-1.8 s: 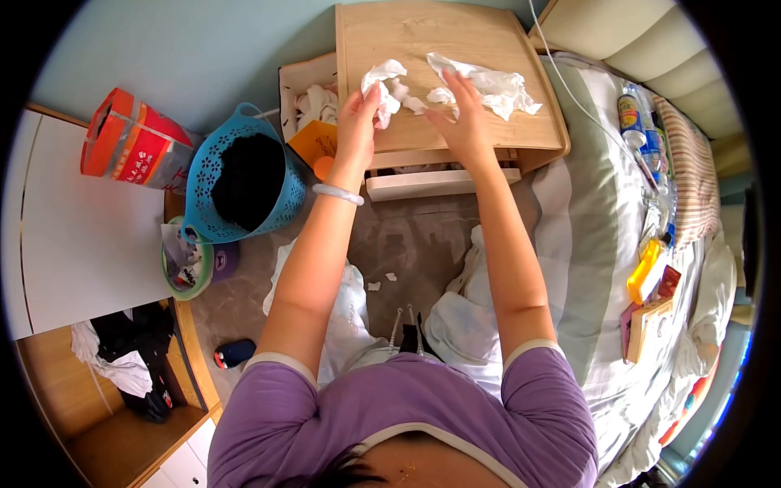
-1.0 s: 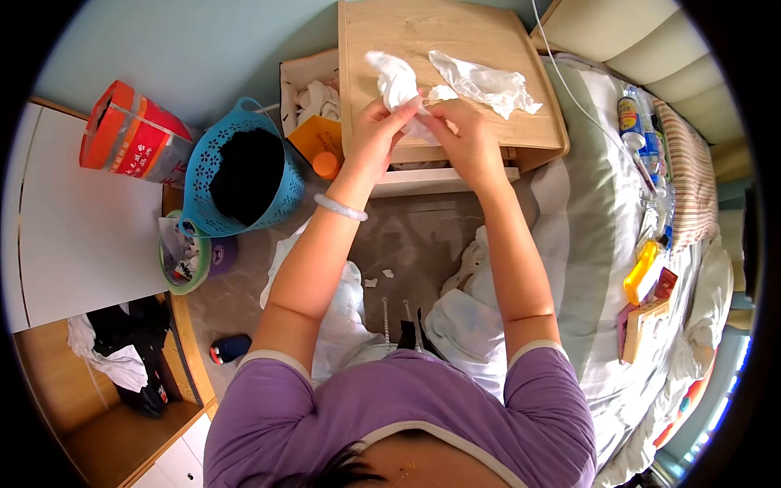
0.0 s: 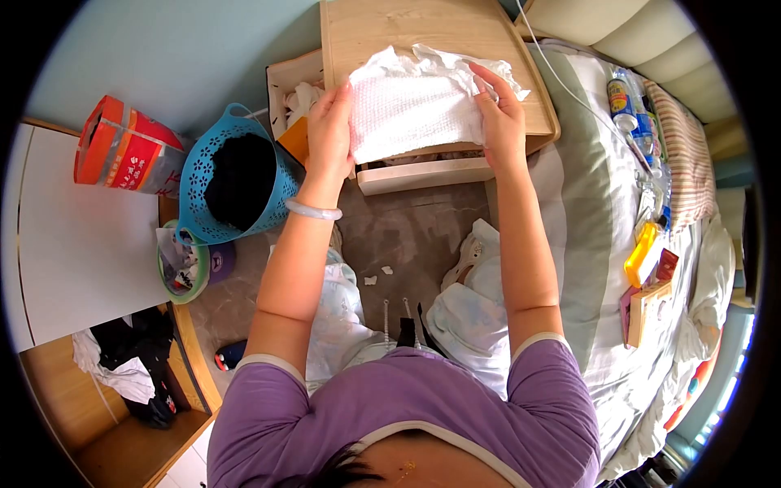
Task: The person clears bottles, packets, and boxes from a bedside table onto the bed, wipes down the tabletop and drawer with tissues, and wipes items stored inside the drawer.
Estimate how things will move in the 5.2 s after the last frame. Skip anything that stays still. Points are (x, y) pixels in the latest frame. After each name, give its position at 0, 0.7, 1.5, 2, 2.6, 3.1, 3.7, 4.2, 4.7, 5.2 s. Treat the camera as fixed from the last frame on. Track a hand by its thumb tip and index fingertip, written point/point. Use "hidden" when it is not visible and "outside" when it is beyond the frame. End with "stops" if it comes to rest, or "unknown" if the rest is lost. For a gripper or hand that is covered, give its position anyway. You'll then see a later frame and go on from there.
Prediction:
white textured tissue: (412, 110) (374, 156) (257, 114) (250, 123) (311, 137) (304, 135) (332, 132) (378, 120) (385, 176) (403, 106)
thin white wet wipe: (476, 68) (476, 68) (476, 68) (476, 68) (476, 68) (463, 71) (427, 125) (368, 202) hidden hidden
small crumpled tissue scraps: (426, 84) (426, 84) (394, 90) (406, 92) (398, 272) stops
left hand: (352, 82)/(365, 87) (371, 118)/(392, 127) (213, 98)/(241, 74) (214, 100)/(242, 80) (292, 108)/(317, 102) (295, 104)/(325, 101) (318, 97)/(345, 94) (390, 130)/(395, 125) (442, 236)/(440, 214) (353, 120)/(342, 91)
right hand: (475, 87)/(467, 70) (408, 154)/(400, 138) (377, 102)/(392, 62) (382, 97)/(381, 85) (437, 127)/(433, 117) (502, 74)/(504, 69) (494, 75)/(481, 77) (435, 146)/(397, 145) (452, 193)/(425, 170) (421, 112)/(423, 84)

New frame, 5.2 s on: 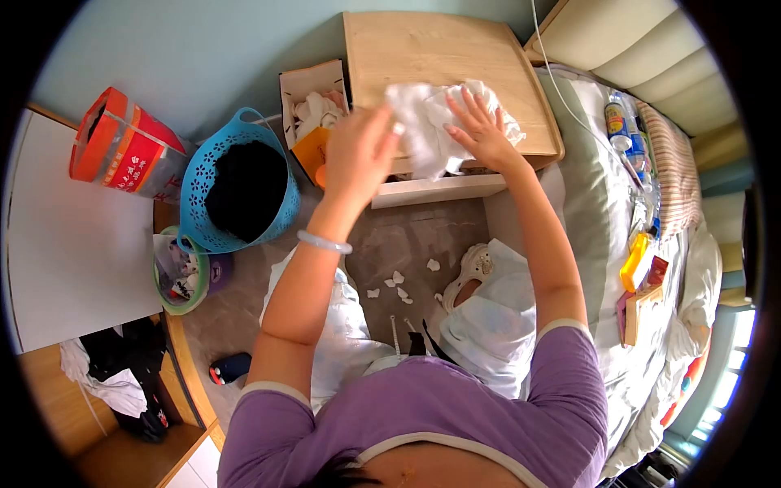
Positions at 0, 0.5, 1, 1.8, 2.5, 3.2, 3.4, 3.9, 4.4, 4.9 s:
white textured tissue: (437, 124) (404, 98) (401, 52) (406, 84) (481, 47) (399, 56) (411, 70) (407, 46) (363, 36) (374, 111)
left hand: (395, 134)/(385, 105) (363, 134)/(356, 121) (364, 135)/(358, 115) (365, 136)/(355, 120) (364, 137)/(354, 115) (368, 135)/(360, 110) (367, 136)/(360, 110) (365, 124)/(362, 117) (369, 124)/(349, 119) (297, 100)/(299, 105)
right hand: (449, 131)/(449, 104) (396, 87)/(397, 66) (389, 50)/(398, 34) (406, 76)/(408, 68) (482, 38)/(489, 33) (395, 45)/(397, 38) (406, 64)/(407, 51) (399, 34)/(408, 24) (332, 35)/(337, 20) (348, 122)/(345, 98)

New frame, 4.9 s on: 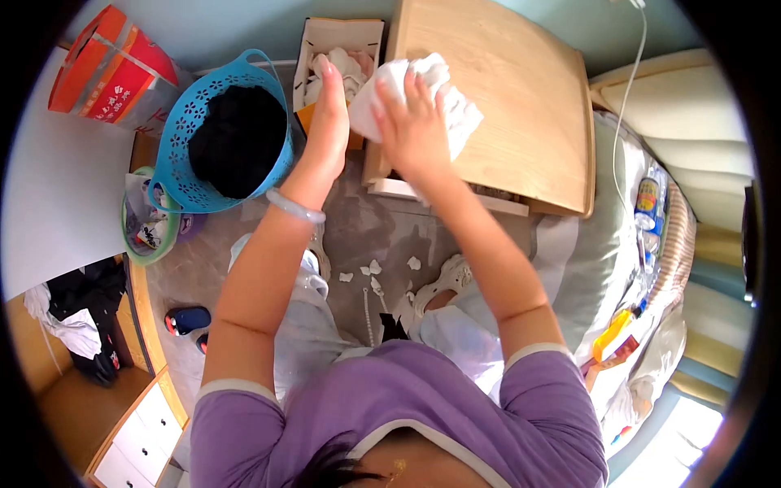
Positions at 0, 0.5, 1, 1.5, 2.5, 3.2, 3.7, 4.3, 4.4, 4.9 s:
white textured tissue: (415, 107) (528, 170) (559, 172) (567, 110) (566, 80) (487, 65) (575, 155) (567, 127) (569, 112) (546, 60)
left hand: (322, 69)/(321, 68) (378, 85)/(366, 77) (422, 126)/(395, 95) (396, 132)/(390, 94) (400, 132)/(391, 92) (398, 132)/(392, 90) (395, 135)/(384, 89) (395, 132)/(387, 92) stops
right hand: (378, 111)/(384, 80) (515, 176)/(525, 151) (548, 161)/(565, 146) (559, 92)/(570, 82) (554, 62)/(566, 59) (463, 52)/(474, 35) (569, 142)/(581, 129) (564, 116)/(569, 102) (567, 99)/(573, 90) (528, 37)/(541, 29)

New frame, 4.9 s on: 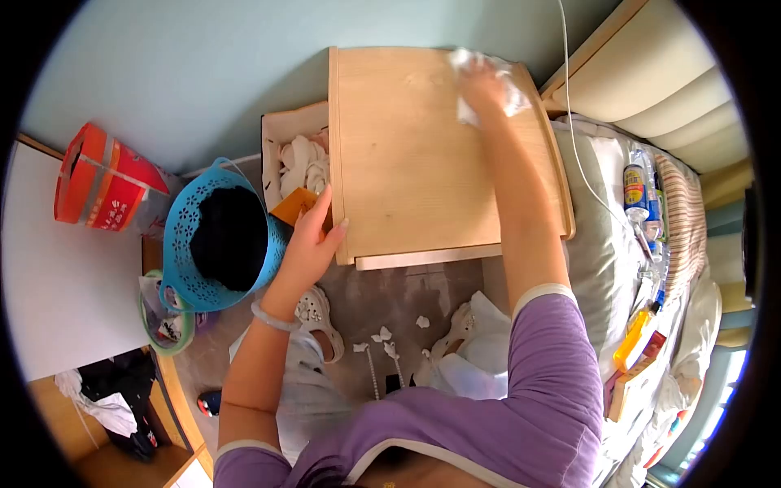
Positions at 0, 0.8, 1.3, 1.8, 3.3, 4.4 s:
white textured tissue: (488, 88) (400, 109) (386, 159) (385, 157) (405, 288) (535, 207)
left hand: (345, 227)/(331, 188) (341, 222)/(326, 185) (343, 224)/(328, 188) (344, 224)/(330, 188) (323, 205)/(332, 193) unknown
right hand: (462, 71)/(474, 57) (373, 102)/(373, 82) (365, 154)/(354, 133) (365, 155)/(359, 135) (425, 305)/(409, 278) (529, 220)/(535, 193)

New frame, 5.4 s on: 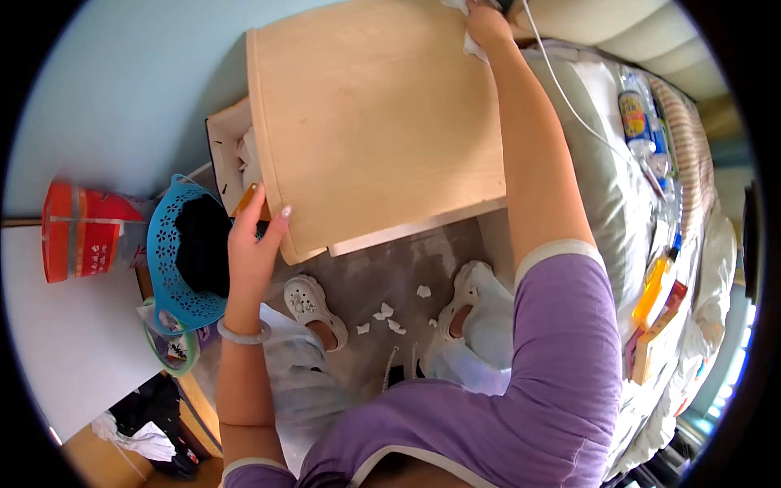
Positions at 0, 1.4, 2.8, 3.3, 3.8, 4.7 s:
white textured tissue: (471, 27) (311, 229) (451, 32) (312, 203) (330, 108) (290, 117)
left hand: (285, 213)/(267, 184) (235, 200)/(265, 184) (272, 212)/(262, 179) (279, 217)/(262, 184) (282, 213)/(265, 183) (283, 209)/(269, 179)
right hand: (474, 28)/(470, 16) (328, 252)/(309, 229) (410, 36)/(419, 8) (339, 225)/(295, 199) (323, 133)/(309, 111) (302, 130)/(294, 122)

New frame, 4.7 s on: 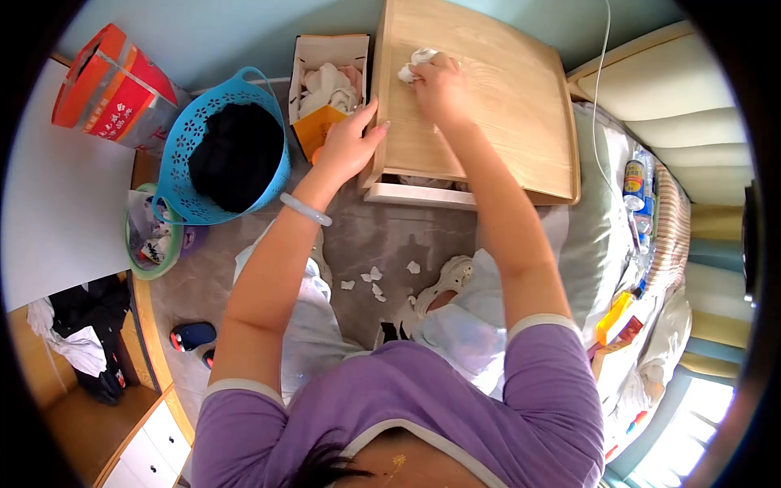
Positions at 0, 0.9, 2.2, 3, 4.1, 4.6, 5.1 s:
white textured tissue: (419, 66) (460, 48) (413, 181) (427, 185) (470, 173) (464, 228) (458, 212)
left hand: (387, 127)/(376, 101) (369, 96)/(377, 102) (383, 114)/(384, 112) (378, 113)/(376, 109) (376, 112)/(381, 112) (400, 159)/(389, 142) (400, 160)/(387, 144)
right hand: (424, 80)/(419, 71) (448, 68)/(445, 48) (404, 205)/(402, 183) (426, 209)/(421, 190) (466, 180)/(474, 161) (473, 238)/(475, 224) (472, 212)/(473, 202)

